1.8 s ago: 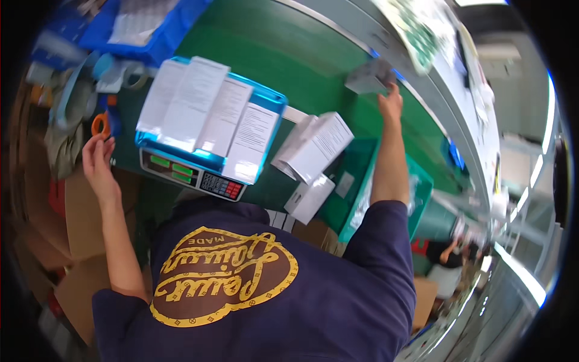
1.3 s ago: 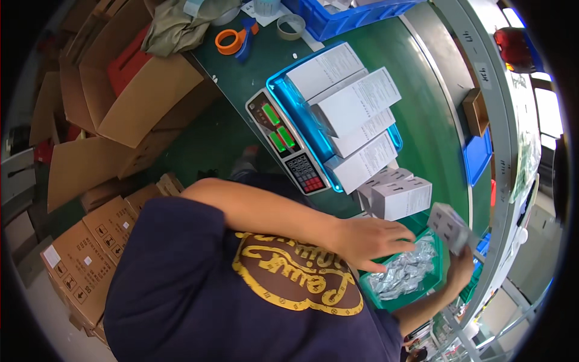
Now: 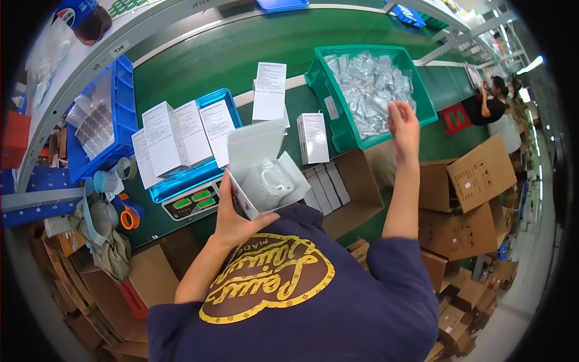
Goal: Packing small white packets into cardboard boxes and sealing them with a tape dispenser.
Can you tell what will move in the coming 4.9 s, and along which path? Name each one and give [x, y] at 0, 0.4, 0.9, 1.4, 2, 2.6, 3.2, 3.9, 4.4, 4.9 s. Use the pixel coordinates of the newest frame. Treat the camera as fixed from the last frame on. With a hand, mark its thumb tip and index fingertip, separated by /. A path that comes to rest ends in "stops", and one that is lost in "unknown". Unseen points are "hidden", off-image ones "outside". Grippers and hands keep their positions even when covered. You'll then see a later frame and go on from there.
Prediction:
row of white product boxes: [188, 140] [188, 140] [188, 140] [188, 140] [188, 140] [188, 140] [188, 140] [187, 144] [177, 171] [363, 220]
white product box: [165, 138] [165, 138] [165, 138] [165, 138] [165, 138] [165, 138] [177, 144] [138, 160] [94, 183] [321, 225]
white product box: [265, 184] [265, 176] [247, 172] [274, 207] [289, 186] [290, 165] [318, 134] stops
small white packet: [394, 118] [311, 189] hidden hidden hidden hidden hidden hidden hidden hidden
left hand: [275, 221]/[232, 166] [267, 190]/[223, 165] [263, 210]/[203, 176] [278, 220]/[261, 172] [295, 191]/[267, 133] [285, 150]/[256, 111] [167, 147]/[149, 141] [136, 158]/[134, 155] [59, 212]/[78, 187] [305, 228]/[292, 207]
right hand: [383, 112]/[386, 105] [331, 187]/[331, 175] [288, 221]/[304, 145] [282, 193]/[286, 164] [306, 171]/[287, 147] [308, 129]/[306, 116] [190, 152]/[197, 121] [222, 124]/[246, 115] [252, 165]/[261, 157] [411, 215]/[410, 209]

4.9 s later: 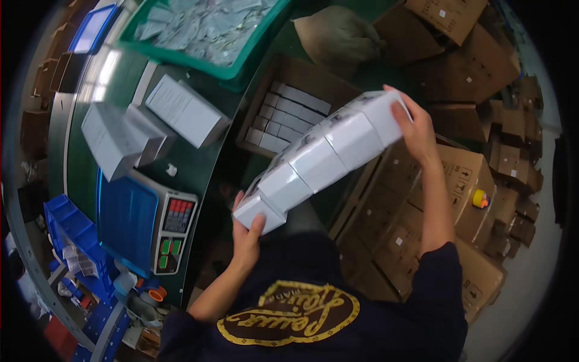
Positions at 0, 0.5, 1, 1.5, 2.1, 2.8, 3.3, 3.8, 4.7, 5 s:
row of white product boxes: [321, 158] [306, 121] [287, 140] [282, 130] hidden hidden hidden hidden hidden hidden
white product box: [259, 212] [262, 120] [255, 129] [254, 123] hidden hidden hidden hidden hidden hidden
white product box: [187, 110] [187, 110] hidden hidden [179, 100] [122, 246] [111, 256] stops
white product box: [110, 140] [110, 140] [110, 140] [110, 140] [110, 140] [93, 132] [109, 231] stops
white product box: [140, 136] [140, 136] [140, 136] [140, 136] [140, 136] [140, 136] [140, 136] [113, 133] [110, 219] [108, 216]
white product box: [159, 138] [159, 138] [159, 138] [159, 138] [159, 138] [159, 138] [159, 138] [113, 148] [109, 197] [109, 197]
left hand: [258, 215]/[240, 193] [253, 110]/[247, 114] [264, 124]/[261, 125] [284, 114]/[279, 117] [130, 165]/[116, 170] [121, 248]/[117, 243] [108, 217]/[108, 211] [81, 156]/[94, 152] [140, 223]/[103, 213] [151, 205]/[113, 190]
right hand: [392, 103]/[388, 91] [345, 119]/[348, 118] [319, 142]/[321, 147] [308, 124]/[308, 124] [195, 125]/[200, 73] [111, 166]/[95, 115] [118, 137]/[119, 115] [101, 103]/[108, 122] [141, 131]/[146, 114] [198, 122]/[191, 79]

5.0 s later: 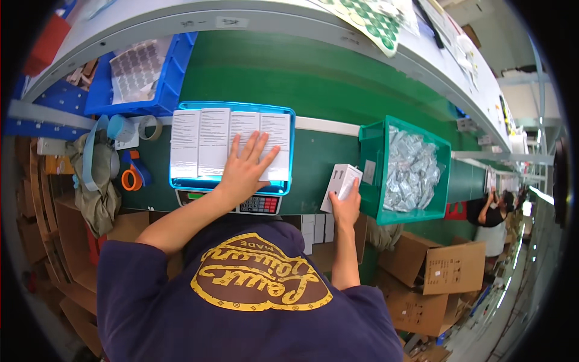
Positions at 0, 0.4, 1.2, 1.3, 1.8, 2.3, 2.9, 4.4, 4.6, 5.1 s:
white product box: [185, 144] [185, 144] [185, 144] [185, 144] [185, 144] [185, 144] hidden [282, 222] [337, 263] [335, 223]
white product box: [341, 188] [224, 132] [236, 130] [236, 130] [236, 130] [236, 130] [170, 169] [231, 221] [302, 254] [317, 214]
white product box: [214, 142] [214, 142] [214, 142] [214, 142] [214, 142] [214, 142] [214, 142] [314, 226] [349, 269] [340, 230]
white product box: [244, 140] [244, 140] [244, 140] [244, 140] [244, 140] [244, 140] [244, 140] [358, 239] [371, 280] [350, 240]
white product box: [276, 145] [276, 145] [276, 145] [276, 145] [276, 145] [276, 145] [276, 145] [394, 255] [390, 290] [360, 249]
left hand: [268, 185]/[280, 149] [215, 156]/[208, 128] [160, 174]/[160, 183] [171, 184]/[168, 191] [175, 183]/[171, 189] [142, 163]/[153, 172] [160, 182]/[152, 153] [202, 216]/[202, 183] [291, 257]/[288, 232] [317, 213]/[310, 203]
right hand: [332, 194]/[359, 179] [215, 150]/[240, 115] [320, 201]/[317, 205] [298, 213]/[297, 216] [250, 238]/[253, 234] [275, 221]/[277, 224] [220, 177]/[234, 142] [400, 273]/[402, 254] [395, 301]/[400, 286] [363, 257]/[365, 252]

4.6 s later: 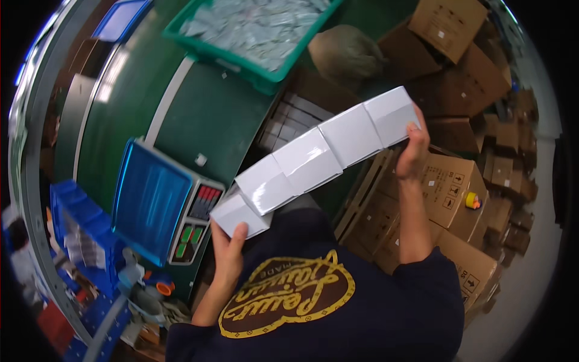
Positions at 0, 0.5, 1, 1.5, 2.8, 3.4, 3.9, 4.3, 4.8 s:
white product box: [266, 185] [290, 124] [293, 130] [287, 134] hidden hidden hidden hidden hidden
white product box: [239, 214] [275, 134] [279, 125] [276, 126] hidden hidden hidden hidden hidden
white product box: [308, 161] [313, 113] [310, 132] [304, 134] hidden hidden hidden hidden hidden
white product box: [351, 137] [332, 108] [323, 138] [317, 140] hidden hidden hidden hidden hidden
white product box: [392, 116] [350, 104] [334, 143] [327, 145] hidden hidden hidden hidden hidden
white product box: hidden hidden hidden hidden outside outside outside outside [84, 171]
left hand: [239, 224]/[225, 204] [273, 134]/[264, 133] [280, 115]/[272, 118] [292, 114]/[287, 117] [228, 185]/[227, 173] [165, 149]/[167, 143] [161, 156]/[163, 153] [156, 147]/[155, 143] [133, 174]/[124, 166]
right hand: [410, 123]/[397, 98] [359, 105]/[358, 99] [336, 142]/[341, 137] [313, 131]/[316, 135] [266, 51]/[267, 44] outside outside outside [132, 179]/[113, 191]

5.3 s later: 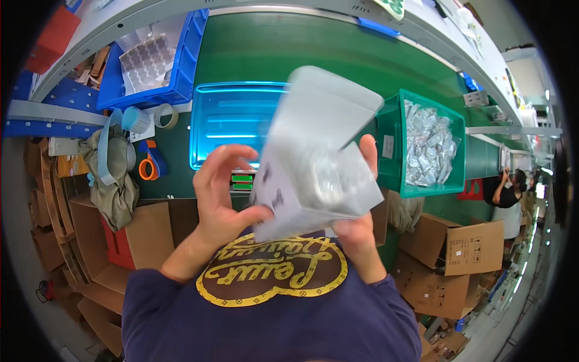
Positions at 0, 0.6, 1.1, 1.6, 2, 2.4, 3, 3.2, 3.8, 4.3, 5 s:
white product box: [312, 176] [291, 203] [287, 200] [272, 211] [281, 219] [275, 218] [250, 228] [241, 227] [224, 230] [227, 231] [233, 228]
left hand: [279, 233]/[251, 151] [292, 210]/[257, 136] [286, 217]/[263, 139] [278, 216]/[262, 165] [290, 218]/[272, 163] [287, 216]/[260, 154] [277, 221]/[246, 159] [274, 219]/[238, 156] [250, 222]/[221, 173] [248, 222]/[210, 160] [244, 223]/[224, 185]
right hand: [337, 225]/[351, 139] [301, 190]/[298, 146] [306, 156]/[291, 137] [290, 184]/[281, 174] [286, 182]/[271, 164] [294, 189]/[263, 167] [269, 193]/[245, 179] [257, 191]/[235, 180] [235, 198]/[227, 181] [228, 199]/[215, 187] [237, 211]/[233, 186]

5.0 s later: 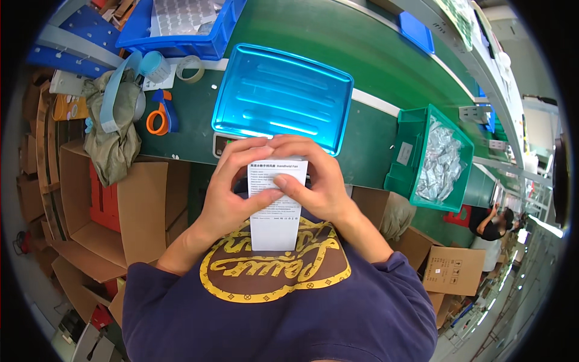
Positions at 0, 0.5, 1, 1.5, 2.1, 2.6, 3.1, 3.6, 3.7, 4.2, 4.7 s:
white product box: [276, 203] [263, 143] [248, 83] [246, 77] stops
white product box: [471, 114] [471, 114] [471, 114] [471, 114] [466, 104] [466, 102] [447, 112] [433, 201] [428, 253] [367, 282] [376, 286]
small white packet: hidden hidden hidden hidden hidden [445, 150] [462, 166] hidden hidden hidden hidden
left hand: [280, 199]/[270, 152] [262, 127]/[249, 85] [261, 67]/[239, 37] [379, 68]/[383, 54] [465, 99]/[460, 75] [450, 94]/[460, 84] [411, 111]/[428, 81] [383, 190]/[415, 148] [380, 209]/[407, 159] [372, 233]/[375, 224] [370, 268]/[402, 238]
right hand: [277, 184]/[278, 155] [280, 118]/[286, 99] [424, 182]/[426, 177] [411, 158]/[412, 156] [436, 152]/[436, 149] [441, 151]/[444, 148] [463, 170]/[470, 173] [406, 230]/[432, 220] [386, 249]/[427, 237] [384, 259]/[395, 253] [392, 275]/[398, 259]

